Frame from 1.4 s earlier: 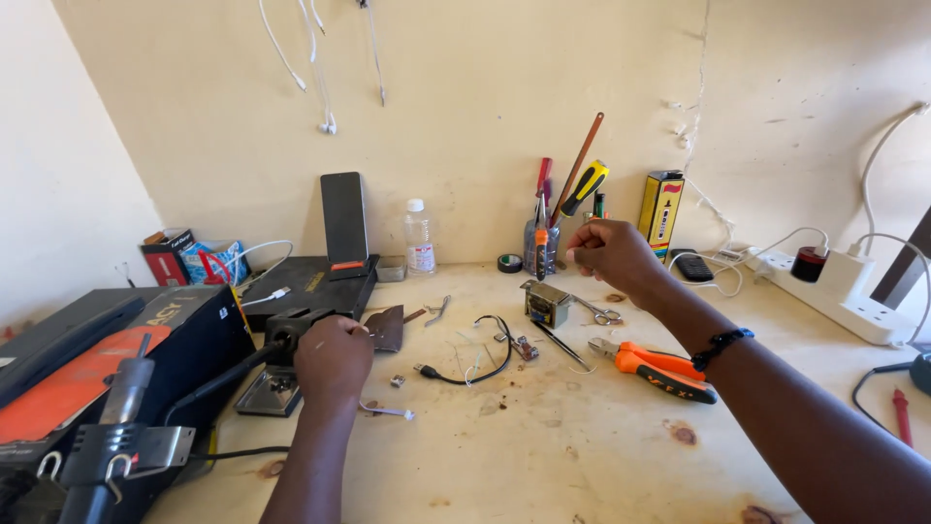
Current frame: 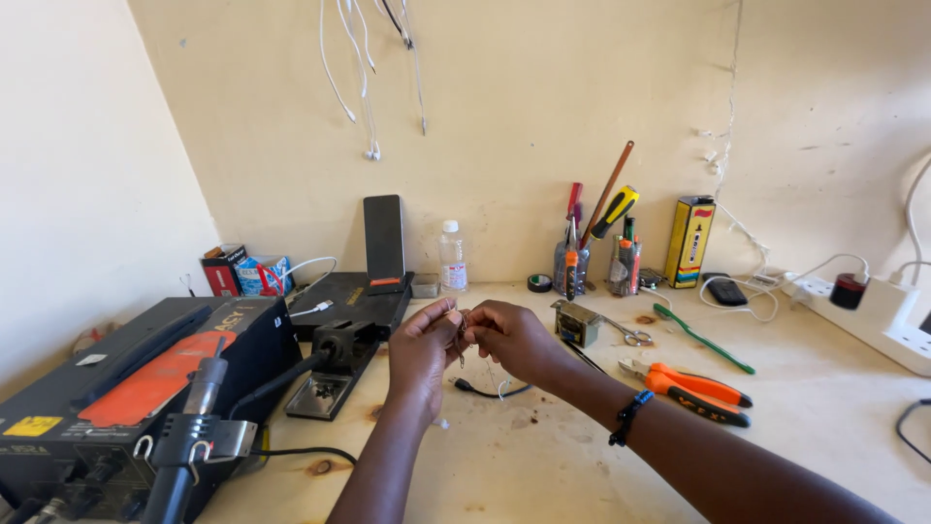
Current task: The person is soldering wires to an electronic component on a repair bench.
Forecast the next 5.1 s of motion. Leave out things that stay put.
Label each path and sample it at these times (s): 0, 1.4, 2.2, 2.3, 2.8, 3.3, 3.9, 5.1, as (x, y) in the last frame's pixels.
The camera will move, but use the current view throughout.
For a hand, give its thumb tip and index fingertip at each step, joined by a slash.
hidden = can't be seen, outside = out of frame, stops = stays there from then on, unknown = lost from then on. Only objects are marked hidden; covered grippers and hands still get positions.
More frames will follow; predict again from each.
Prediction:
thin silver solder wire: (460, 338) (469, 326) (488, 332) (492, 331) (497, 330) (473, 326) (504, 337) (504, 335)
left hand: (456, 318)/(451, 304) (475, 339)/(465, 309) (489, 348)/(476, 313) (492, 347)/(477, 313) (500, 346)/(487, 319) (477, 335)/(464, 314) (500, 352)/(500, 335) (506, 351)/(500, 333)
right hand: (474, 333)/(468, 335) (532, 319)/(523, 317) (521, 322)/(507, 326) (508, 335)/(501, 332) (502, 347)/(506, 341) (496, 356)/(494, 343) (500, 350)/(507, 344) (506, 339)/(508, 316)

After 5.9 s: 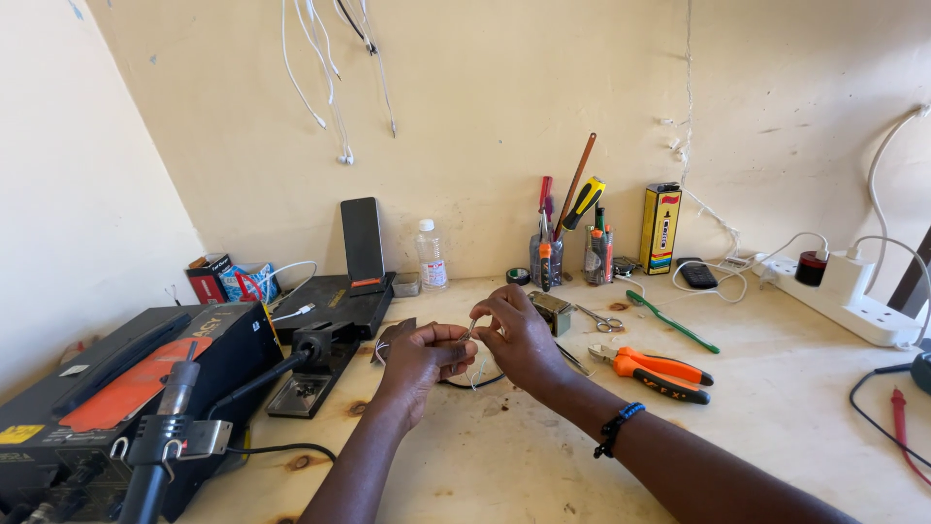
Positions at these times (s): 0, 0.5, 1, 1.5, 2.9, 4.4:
thin silver solder wire: (470, 330) (457, 328) (444, 325) (435, 328) (446, 334) (447, 339)
left hand: (475, 347)/(465, 332) (445, 322)/(446, 320) (433, 320)/(434, 316) (425, 316)/(435, 306) (444, 323)/(444, 319) (441, 320)/(439, 327)
right hand: (474, 329)/(474, 316) (475, 337)/(474, 330) (491, 320)/(492, 315) (470, 355)/(465, 347) (458, 342)/(460, 337) (463, 340)/(472, 349)

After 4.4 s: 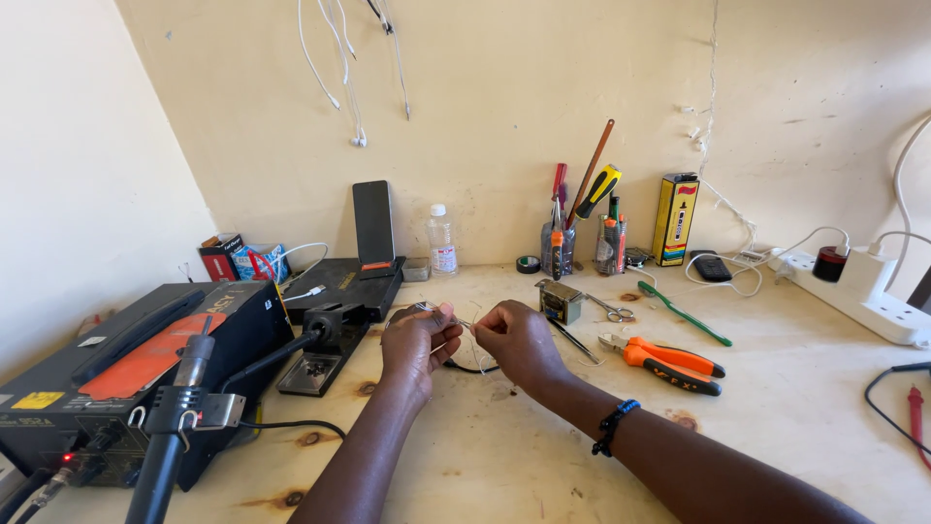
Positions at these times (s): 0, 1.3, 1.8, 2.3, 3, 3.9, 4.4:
thin silver solder wire: (457, 325) (453, 321) (454, 324) (453, 315) (470, 322) (470, 309) (459, 305)
left hand: (451, 306)/(448, 313) (454, 305)/(437, 315) (458, 311)/(444, 319) (448, 308)/(438, 308) (473, 316)/(467, 318) (467, 316)/(456, 329) (456, 317)/(464, 332)
right hand: (473, 326)/(481, 335) (463, 333)/(460, 333) (462, 332)/(464, 334) (456, 350)/(468, 334) (477, 324)/(476, 329) (478, 309)/(482, 306) (472, 324)/(471, 328)

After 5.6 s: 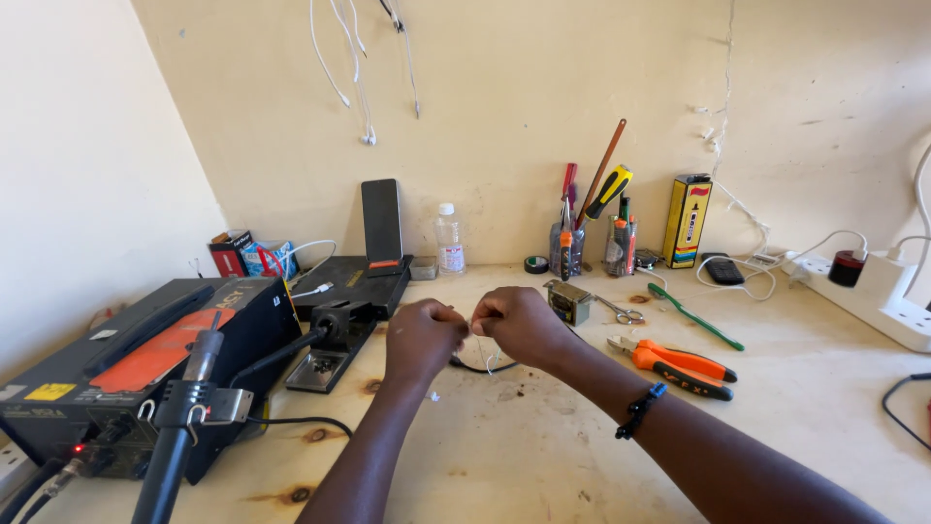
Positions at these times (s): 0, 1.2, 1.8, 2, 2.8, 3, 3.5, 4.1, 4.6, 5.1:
black soldering iron: (288, 349) (288, 349) (288, 349) (288, 349) (288, 349) (288, 349) (297, 339) (354, 265) (517, 226) (472, 288)
thin silver solder wire: (468, 323) (480, 320) (451, 298) (450, 301) (419, 299) (459, 322) (481, 323) hidden hidden hidden
left hand: (466, 323)/(469, 324) (477, 310)/(477, 329) (431, 294)/(438, 305) (439, 292)/(442, 302) (389, 289)/(407, 294) (443, 307)/(447, 314) (474, 313)/(458, 318) (449, 309)/(444, 316) (410, 330)/(420, 323) (409, 348)/(427, 345)
right hand: (475, 328)/(475, 328) (494, 324)/(488, 322) (524, 281)/(517, 283) (488, 303)/(482, 302) (506, 265)/(504, 258) (494, 251)/(491, 243) (295, 370)/(268, 353) (336, 251)/(338, 245) (534, 201)/(527, 211) (458, 281)/(469, 271)

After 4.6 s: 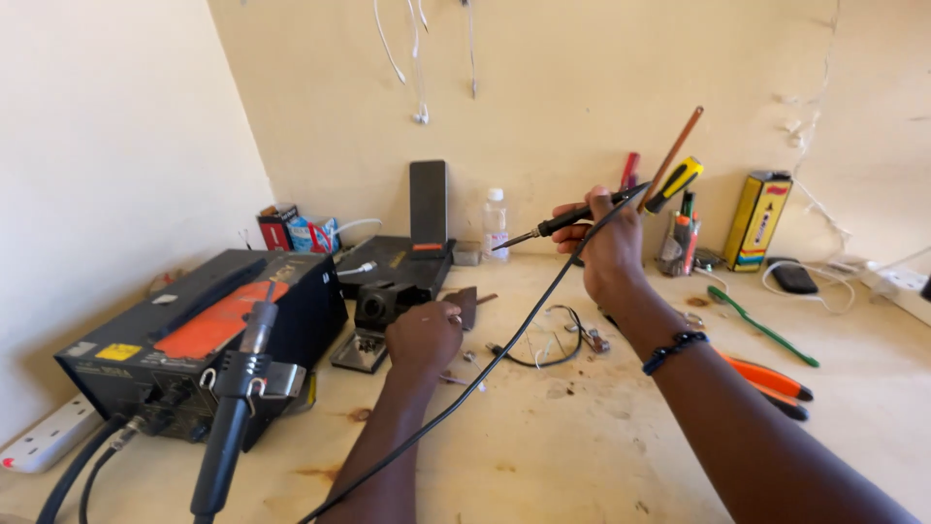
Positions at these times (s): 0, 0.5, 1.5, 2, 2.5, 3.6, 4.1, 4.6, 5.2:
black soldering iron: (575, 217) (520, 279) (556, 255) (642, 299) (639, 315) (652, 306) (642, 315) (629, 313) (625, 312)
thin silver solder wire: hidden hidden hidden (536, 350) (561, 371) hidden (539, 340) (527, 336) (523, 342)
short white wire with connector: (463, 383) (463, 383) (447, 393) (444, 375) (439, 348) stops
left hand: (452, 319)/(461, 312) (452, 338)/(470, 335) (454, 338)/(466, 335) (524, 341)/(531, 341) (557, 386)/(560, 380) (551, 370)/(535, 370) (534, 349)/(528, 352) (524, 346)/(521, 347) (506, 390)/(511, 384)
right hand: (596, 191)/(587, 202) (505, 272)/(516, 261) (533, 261)/(539, 258) (627, 285)/(630, 298) (626, 296)/(629, 305) (635, 289)/(641, 296) (626, 291)/(634, 299) (620, 297)/(622, 303) (603, 300)/(612, 312)

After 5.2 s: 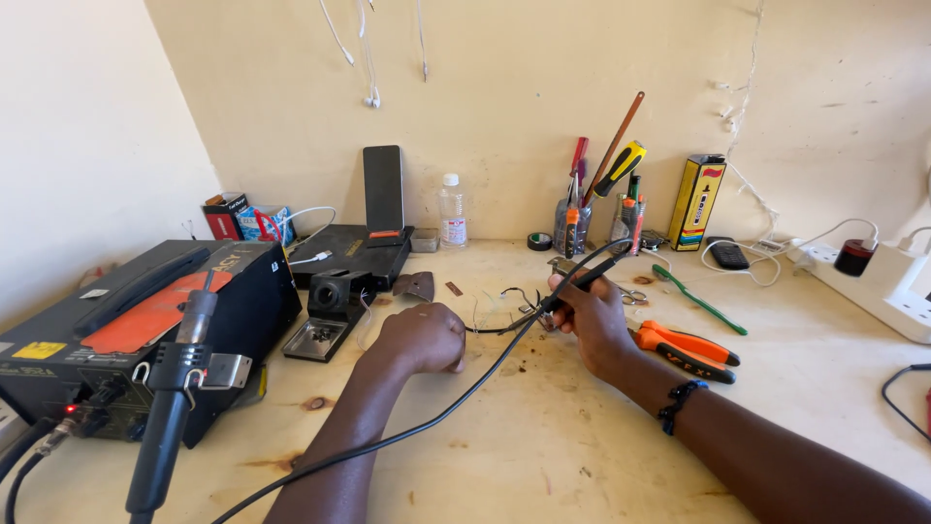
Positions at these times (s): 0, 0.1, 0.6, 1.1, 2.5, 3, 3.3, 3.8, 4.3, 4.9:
black soldering iron: (569, 288) (569, 288) (571, 293) (556, 301) (557, 302) (557, 302) (586, 267) (573, 261) (555, 250) (527, 260)
thin silver solder wire: (473, 320) (472, 317) (475, 321) (475, 320) (473, 326) (473, 324) (476, 312) (477, 309) (489, 287) (472, 278)
short black USB cable: (506, 329) (506, 329) (506, 329) (506, 329) (506, 329) (506, 329) (506, 329) (520, 323) (519, 298) (499, 310)
left hand: (456, 368)/(462, 362) (454, 368)/(462, 362) (475, 344)/(472, 356) (453, 355)/(465, 351) (464, 355)/(461, 362) (466, 347)/(464, 356) (498, 321)/(468, 349) (485, 336)/(474, 355) (491, 306)/(494, 307) (494, 304)/(495, 303)
right hand: (549, 278)/(558, 289) (549, 277)/(558, 289) (565, 275)/(573, 288) (548, 282)/(557, 295) (549, 292)/(555, 294) (549, 293)/(556, 294) (577, 258)/(583, 262) (557, 255)/(562, 249) (530, 265)/(532, 243) (506, 307)/(510, 246)

